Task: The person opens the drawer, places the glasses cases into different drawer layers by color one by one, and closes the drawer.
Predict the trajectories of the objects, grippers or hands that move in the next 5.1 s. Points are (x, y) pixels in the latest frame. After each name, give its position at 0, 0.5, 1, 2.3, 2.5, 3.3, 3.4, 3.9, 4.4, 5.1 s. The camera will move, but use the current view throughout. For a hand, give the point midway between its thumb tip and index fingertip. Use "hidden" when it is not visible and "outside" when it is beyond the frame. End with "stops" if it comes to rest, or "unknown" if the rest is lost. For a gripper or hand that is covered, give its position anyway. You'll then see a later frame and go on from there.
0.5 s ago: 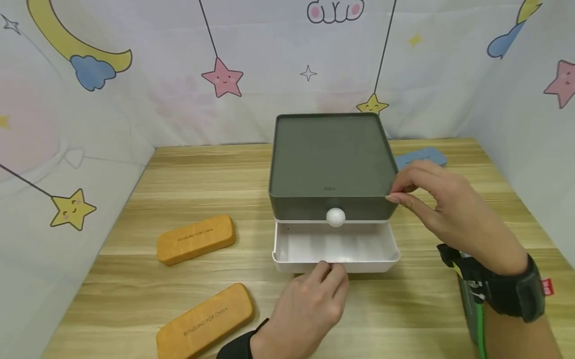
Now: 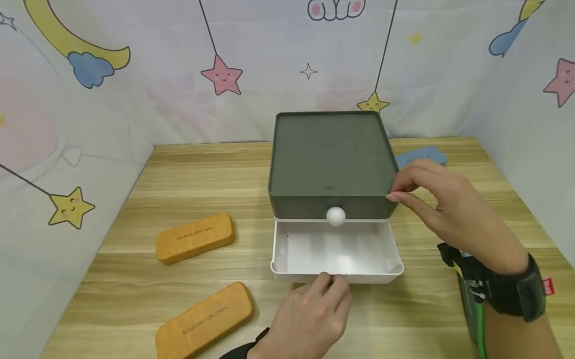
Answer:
white drawer with yellow knob: (336, 250) (336, 255) (338, 259) stops
orange glasses case: (205, 320) (205, 320) (205, 320) (205, 320) (205, 320) (208, 318) (207, 320) (211, 314) (220, 292) (310, 265)
left hand: (333, 287) (335, 298) (338, 313) (225, 281) (216, 287) (222, 312) (222, 312) (227, 305) (235, 282) (321, 271)

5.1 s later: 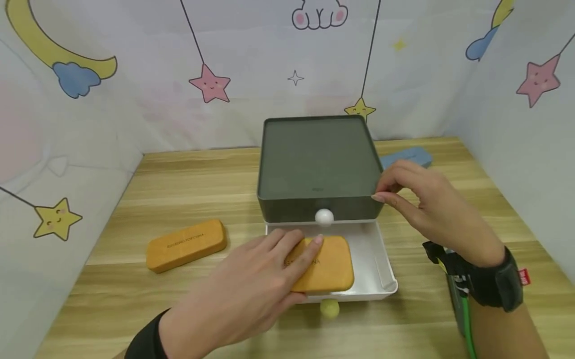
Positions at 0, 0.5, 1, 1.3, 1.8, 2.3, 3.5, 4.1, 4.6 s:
orange glasses case: (300, 265) (310, 260) (318, 259) (316, 253) (315, 250) (313, 244) (320, 240) stops
left hand: (311, 271) (327, 267) (332, 266) (327, 258) (315, 254) (301, 250) (310, 262) (191, 233) (191, 243)

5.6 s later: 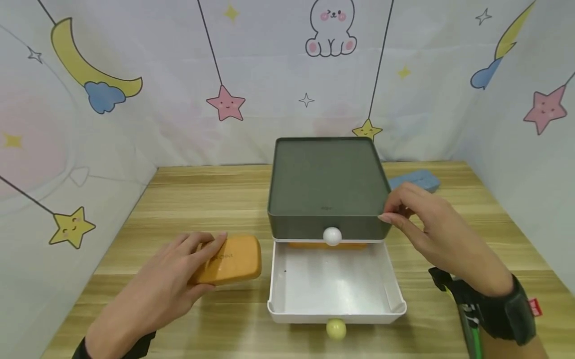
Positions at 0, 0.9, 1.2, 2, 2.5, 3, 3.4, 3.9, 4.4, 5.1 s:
orange glasses case: (214, 261) (255, 267) (278, 270) (329, 279) (335, 279) (333, 277) stops
left hand: (218, 259) (257, 272) (282, 276) (332, 282) (342, 283) (338, 281) (336, 281) (350, 325) (344, 334) (339, 334)

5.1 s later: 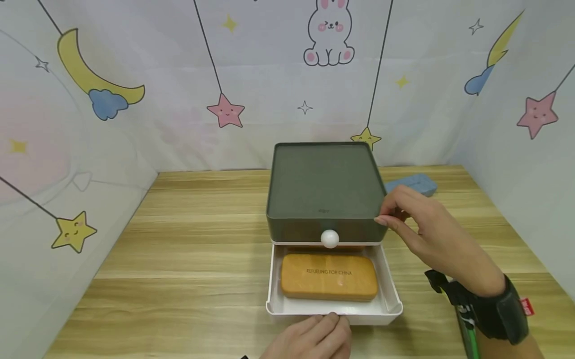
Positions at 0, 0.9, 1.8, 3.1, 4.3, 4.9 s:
white drawer with yellow knob: (332, 282) (330, 275) (329, 265) (325, 252) stops
left hand: (337, 336) (334, 308) (330, 284) (329, 257) (299, 227) (274, 215)

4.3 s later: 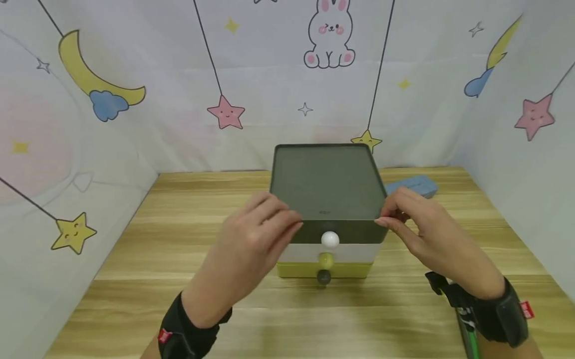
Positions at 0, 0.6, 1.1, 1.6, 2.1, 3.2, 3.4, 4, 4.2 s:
yellow drawer with dark knob: (324, 270) (324, 270) (324, 270) (324, 270) (324, 270) (323, 275) (324, 279) (325, 289) (326, 292)
left hand: (299, 228) (274, 217) (274, 226) stops
right hand: (375, 225) (373, 225) (373, 225) (371, 236) (327, 291) (317, 293) (318, 302) (321, 326) (321, 331)

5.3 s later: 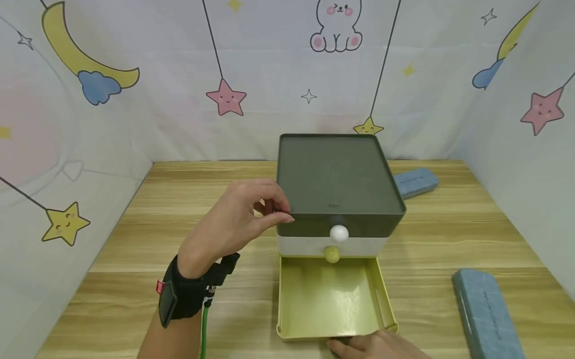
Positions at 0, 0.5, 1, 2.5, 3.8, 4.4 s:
blue glasses case: (487, 315) (487, 315) (487, 315) (481, 315) (459, 286) (397, 305)
right hand: (325, 356) outside unknown

